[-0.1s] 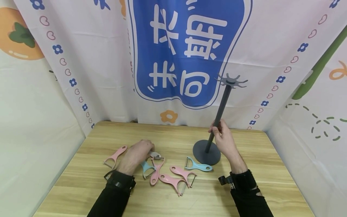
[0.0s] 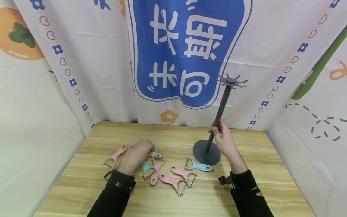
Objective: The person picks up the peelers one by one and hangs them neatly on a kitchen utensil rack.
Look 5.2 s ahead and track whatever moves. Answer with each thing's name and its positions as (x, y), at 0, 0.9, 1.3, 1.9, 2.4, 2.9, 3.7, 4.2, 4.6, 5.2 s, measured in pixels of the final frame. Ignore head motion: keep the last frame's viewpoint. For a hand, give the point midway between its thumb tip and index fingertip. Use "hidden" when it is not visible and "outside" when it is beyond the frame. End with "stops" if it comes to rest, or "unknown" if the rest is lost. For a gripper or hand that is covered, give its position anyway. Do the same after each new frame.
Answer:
dark gray utensil rack: (218, 119) (218, 119) (218, 119) (218, 119) (218, 119) (217, 118) (217, 118) (217, 119) (210, 121) (210, 121)
white peeler: (152, 154) (152, 156) (151, 155) (151, 150) (155, 141) (160, 134) (172, 127) (179, 119) (181, 117) (184, 109)
left hand: (147, 153) (148, 156) (147, 155) (146, 150) (151, 141) (158, 134) (170, 127) (175, 121) (177, 118) (180, 111)

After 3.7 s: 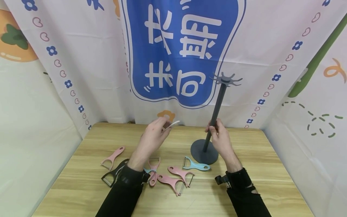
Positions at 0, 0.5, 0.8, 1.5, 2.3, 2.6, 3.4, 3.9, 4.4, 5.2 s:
dark gray utensil rack: (214, 118) (214, 118) (207, 121) stops
white peeler: (169, 127) (176, 119) (178, 117) (180, 109) (186, 93) (187, 90) (196, 80) (200, 81) (202, 83) (205, 88)
left hand: (167, 127) (172, 121) (174, 118) (176, 111) (182, 95) (184, 90) (192, 79) (195, 81) (198, 85) (200, 90)
right hand: (204, 124) (203, 125) (198, 126) stops

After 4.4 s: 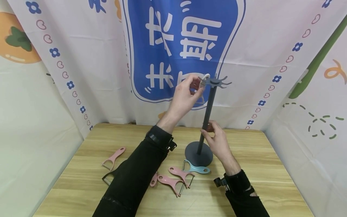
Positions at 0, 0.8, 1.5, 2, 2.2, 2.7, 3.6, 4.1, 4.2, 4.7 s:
left hand: (198, 86) (200, 91) (189, 97) (179, 104) (176, 107) (165, 116) (141, 125) (132, 127) (130, 128) (123, 135)

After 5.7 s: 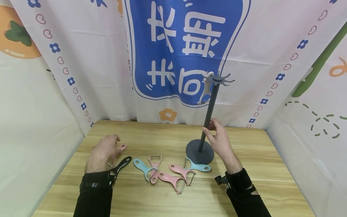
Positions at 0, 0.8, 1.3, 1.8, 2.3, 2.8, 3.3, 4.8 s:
pink peeler: (116, 154) (118, 151) (119, 145) (123, 134) (126, 124) (130, 119) (141, 118) (173, 100)
left hand: (116, 146) (115, 152) (120, 143) (123, 131) (122, 123) (127, 118) (140, 117) (170, 100)

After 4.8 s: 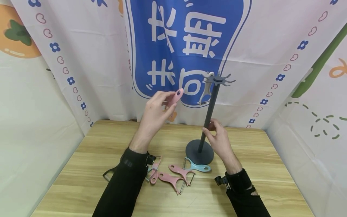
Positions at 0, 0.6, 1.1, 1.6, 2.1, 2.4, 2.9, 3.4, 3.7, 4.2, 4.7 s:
pink peeler: (174, 100) (182, 90) (188, 85) (194, 82) (196, 83) (198, 85) (199, 86) stops
left hand: (171, 100) (178, 91) (184, 86) (190, 82) (193, 83) (194, 85) (195, 87) (196, 87) (195, 89) (187, 94) (182, 102)

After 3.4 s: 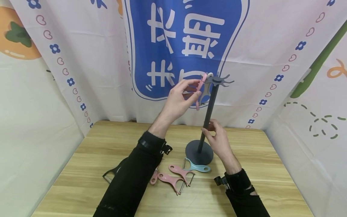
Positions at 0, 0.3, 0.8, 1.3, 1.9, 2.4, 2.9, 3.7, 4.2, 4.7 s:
left hand: (195, 88) (194, 89) (187, 94) (181, 102) (174, 115) (169, 123) (171, 132) (176, 152) (175, 162) (174, 169)

